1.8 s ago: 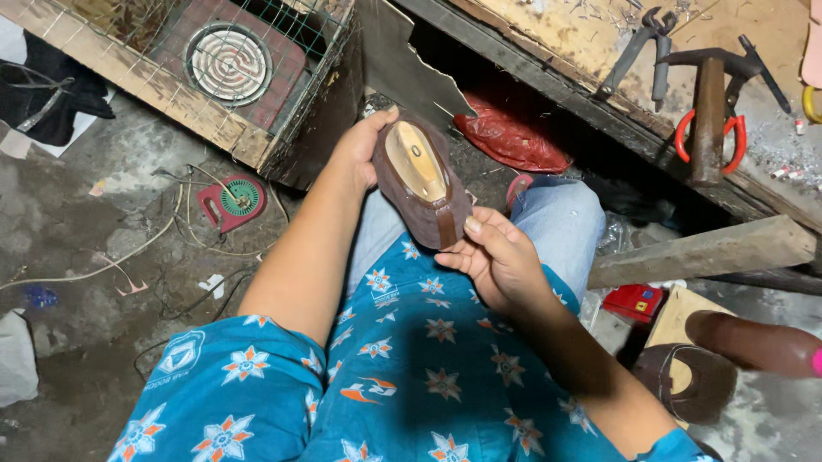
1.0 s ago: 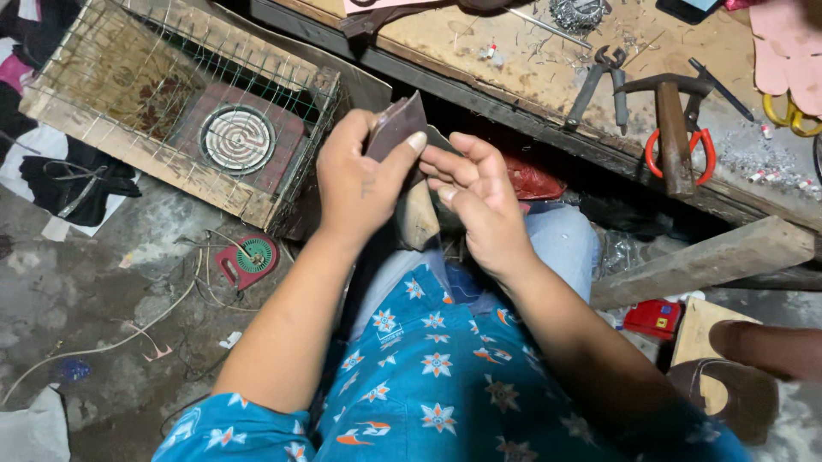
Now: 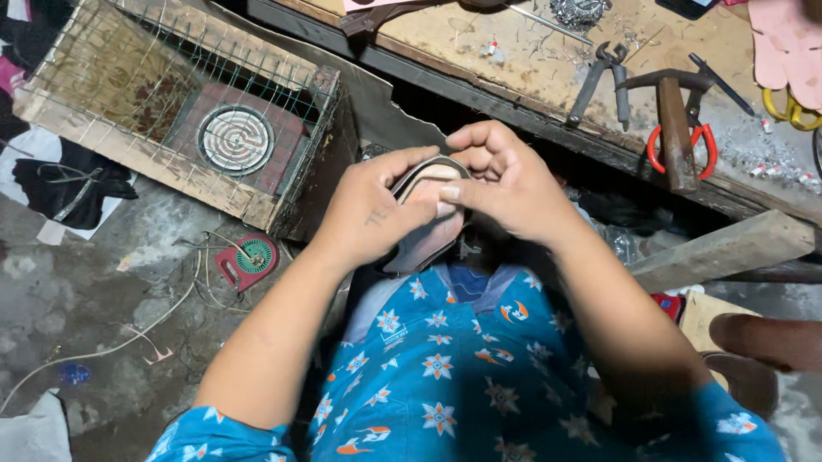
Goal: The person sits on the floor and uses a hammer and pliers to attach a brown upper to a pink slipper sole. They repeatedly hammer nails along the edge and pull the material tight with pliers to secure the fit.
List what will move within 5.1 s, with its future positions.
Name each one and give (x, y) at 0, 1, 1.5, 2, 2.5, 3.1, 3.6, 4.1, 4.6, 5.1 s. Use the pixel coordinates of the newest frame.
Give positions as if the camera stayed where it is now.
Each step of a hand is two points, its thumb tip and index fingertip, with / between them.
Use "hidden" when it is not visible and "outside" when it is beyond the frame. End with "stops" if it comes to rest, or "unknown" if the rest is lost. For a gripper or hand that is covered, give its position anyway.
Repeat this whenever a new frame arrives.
brown shoe upper with pink sole on a wooden last: (426, 212) (420, 215) (419, 215) (388, 189) (390, 194) (394, 193) (402, 189) (439, 219) (439, 232) (449, 206)
gray-handled pliers: (604, 82) (604, 82) (604, 82) (602, 78) (610, 72) (650, 40) (548, 176) (513, 269) (539, 293) (498, 231)
left hand: (441, 205)/(433, 156) (428, 206)/(426, 182) (437, 219)/(426, 160) (388, 172)/(390, 142) (389, 180)/(388, 153) (393, 176)/(393, 147) (405, 179)/(400, 146) (470, 239)/(473, 200) (496, 278)/(516, 245) (469, 223)/(476, 180)
right hand: (459, 186)/(458, 144) (459, 190)/(448, 167) (438, 165)/(440, 161) (557, 102)/(588, 87) (597, 77)/(590, 89) (667, 67)/(640, 59) (549, 190)/(520, 161) (517, 309)/(504, 297) (536, 335)/(518, 313) (494, 263)/(506, 231)

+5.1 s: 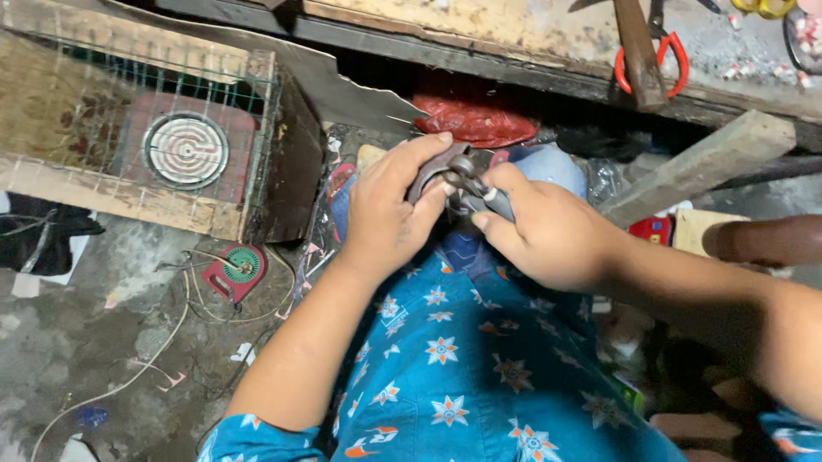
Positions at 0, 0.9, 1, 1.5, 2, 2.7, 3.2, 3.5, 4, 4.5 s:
brown shoe upper with pink sole on a wooden last: (421, 176) (339, 149) (338, 152) (330, 169) (357, 159) (457, 198) (460, 198) (464, 200) (464, 198) (386, 142)
gray-handled pliers: (478, 193) (334, 139) (332, 141) (330, 176) (455, 198) (556, 280) stops
wooden-handled hammer: (637, 45) (637, 45) (637, 45) (637, 45) (637, 45) (657, 59) (664, 100) (622, 215) (586, 212) (657, 50)
left hand: (447, 190)/(444, 142) (296, 123)/(301, 90) (302, 133)/(303, 97) (300, 144)/(304, 120) (315, 132)/(306, 95) (482, 186)/(484, 166) (486, 191)/(492, 184) (490, 189)/(493, 183) (493, 191)/(498, 180) (383, 126)/(370, 84)
right hand: (481, 226)/(486, 189) (368, 174)/(384, 150) (369, 181)/(385, 155) (356, 201)/(374, 173) (467, 220)/(462, 183) (620, 98)/(666, 73) (606, 162)/(621, 143) (578, 241)/(576, 240) (562, 239)/(565, 238) (637, 69)/(639, 69)

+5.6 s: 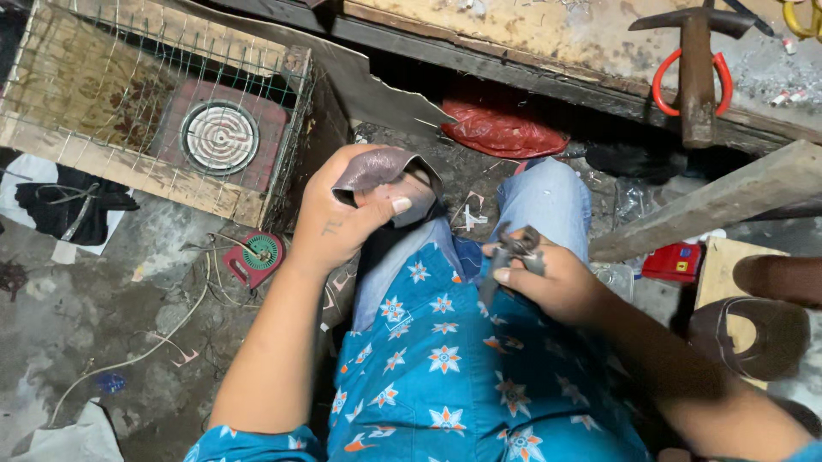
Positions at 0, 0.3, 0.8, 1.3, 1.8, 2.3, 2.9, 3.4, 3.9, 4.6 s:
brown shoe upper with pink sole on a wooden last: (388, 186) (403, 203) (409, 204) (383, 164) (442, 194) (446, 206) (442, 212) (450, 217) (454, 211) (456, 210)
gray-handled pliers: (511, 259) (478, 247) (482, 248) (414, 155) (417, 225) (453, 260) (451, 256) (438, 242) (431, 243) (428, 238)
left hand: (401, 206)/(392, 158) (422, 233)/(415, 186) (427, 230)/(416, 182) (401, 172)/(395, 154) (391, 219)/(404, 185) (401, 233)/(411, 204) (402, 245)/(412, 214) (400, 232)/(407, 203) (422, 213)/(423, 194) (401, 247)/(415, 189)
right hand: (502, 279)/(491, 250) (483, 266)/(455, 247) (463, 245)/(463, 260) (410, 178)/(422, 162) (419, 241)/(416, 233) (454, 265)/(445, 260) (455, 263)/(462, 242) (445, 260)/(460, 245) (443, 263)/(455, 246) (435, 249)/(449, 239)

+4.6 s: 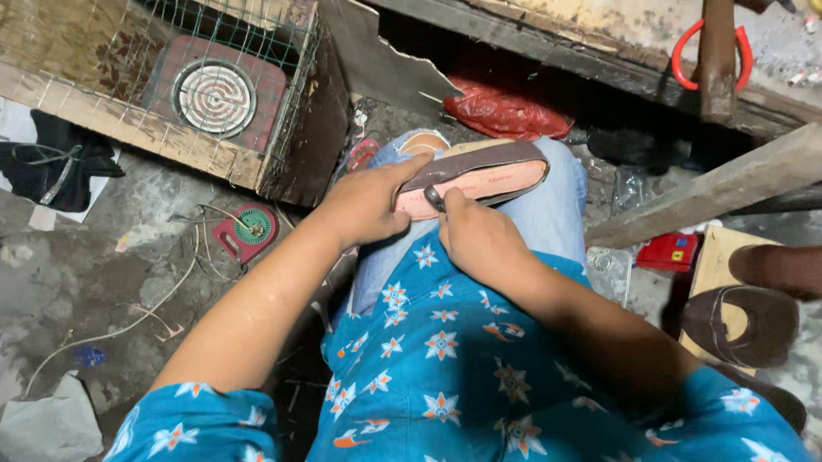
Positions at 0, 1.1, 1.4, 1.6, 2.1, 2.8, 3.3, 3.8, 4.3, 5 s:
brown shoe upper with pink sole on a wooden last: (465, 177) (525, 174) (524, 193) (523, 201) (530, 168) (518, 173) (523, 174) stops
gray-handled pliers: (437, 201) (595, 216) (596, 216) (599, 226) (579, 179) (568, 189) (560, 189) (560, 192) (558, 187) (552, 185)
left hand: (406, 213)/(423, 153) (552, 191)/(561, 137) (550, 217)/(578, 160) (554, 227)/(587, 174) (557, 180)/(560, 132) (546, 180)/(555, 142) (541, 188)/(552, 142) (538, 181)/(551, 135) (546, 163)/(562, 143) (536, 193)/(537, 142)
right hand: (440, 218)/(455, 208) (580, 234)/(583, 203) (597, 246)/(607, 201) (604, 255)/(616, 224) (565, 184)/(588, 168) (564, 216)/(576, 181) (555, 207)/(577, 191) (560, 209)/(577, 200) (559, 206)/(576, 193) (557, 206)/(576, 190)

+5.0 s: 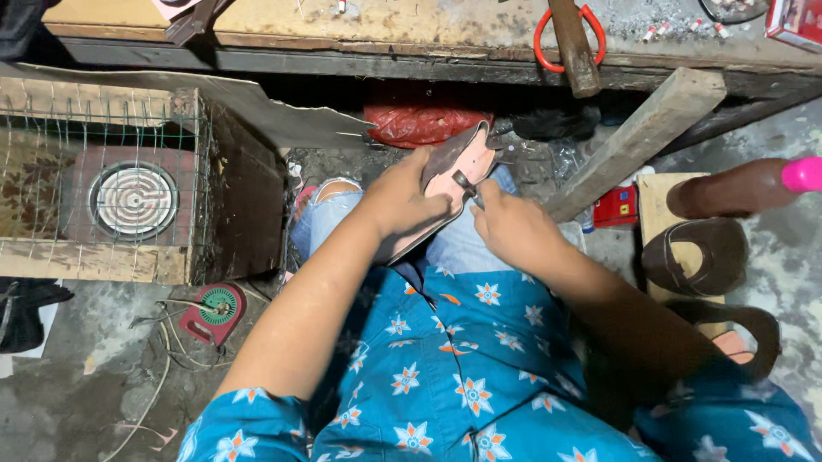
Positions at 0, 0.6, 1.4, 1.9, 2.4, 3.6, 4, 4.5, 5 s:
brown shoe upper with pink sole on a wooden last: (439, 187) (433, 181) (351, 169) (311, 151) (322, 179) (342, 189) (345, 201) (368, 241) (410, 268)
gray-handled pliers: (469, 189) hidden hidden (482, 276) hidden hidden hidden hidden hidden
left hand: (452, 203)/(440, 154) (402, 158)/(425, 137) (329, 182)/(353, 168) (272, 144)/(307, 123) (276, 161)/(308, 142) (305, 176)/(345, 159) (267, 173)/(341, 175) (352, 247)/(368, 195) (414, 305)/(423, 230)
right hand: (477, 208)/(490, 187) (469, 250)/(465, 222) (459, 235)/(453, 228) outside (383, 231)/(375, 214) (391, 226)/(372, 185) (384, 224)/(384, 184) (406, 203)/(388, 153) (444, 247)/(412, 182)

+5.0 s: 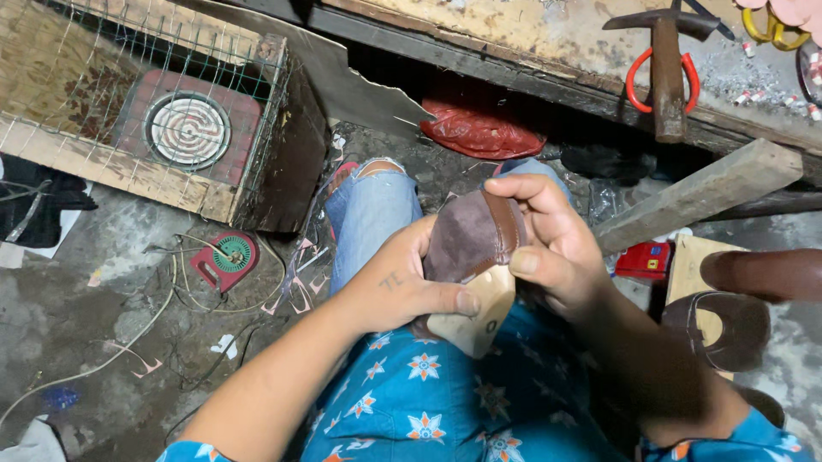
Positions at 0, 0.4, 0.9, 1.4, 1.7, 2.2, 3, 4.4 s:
brown shoe upper with pink sole on a wooden last: (473, 267) (471, 278) (451, 231) (348, 156) (408, 208) (439, 222) (375, 187) (377, 215)
left hand: (473, 304)/(490, 234) (464, 323)/(482, 250) (442, 244)/(454, 194) (341, 173)/(331, 131) (429, 268)/(427, 229) (349, 201)/(294, 155) (376, 194)/(354, 151) (350, 176)/(344, 133)
right hand: (518, 255)/(493, 185) (539, 250)/(469, 215) (517, 193)/(472, 160) (487, 207)/(470, 194) (490, 195)/(436, 201) (474, 211)/(431, 213) (421, 173)/(415, 166) (391, 275)/(414, 221)

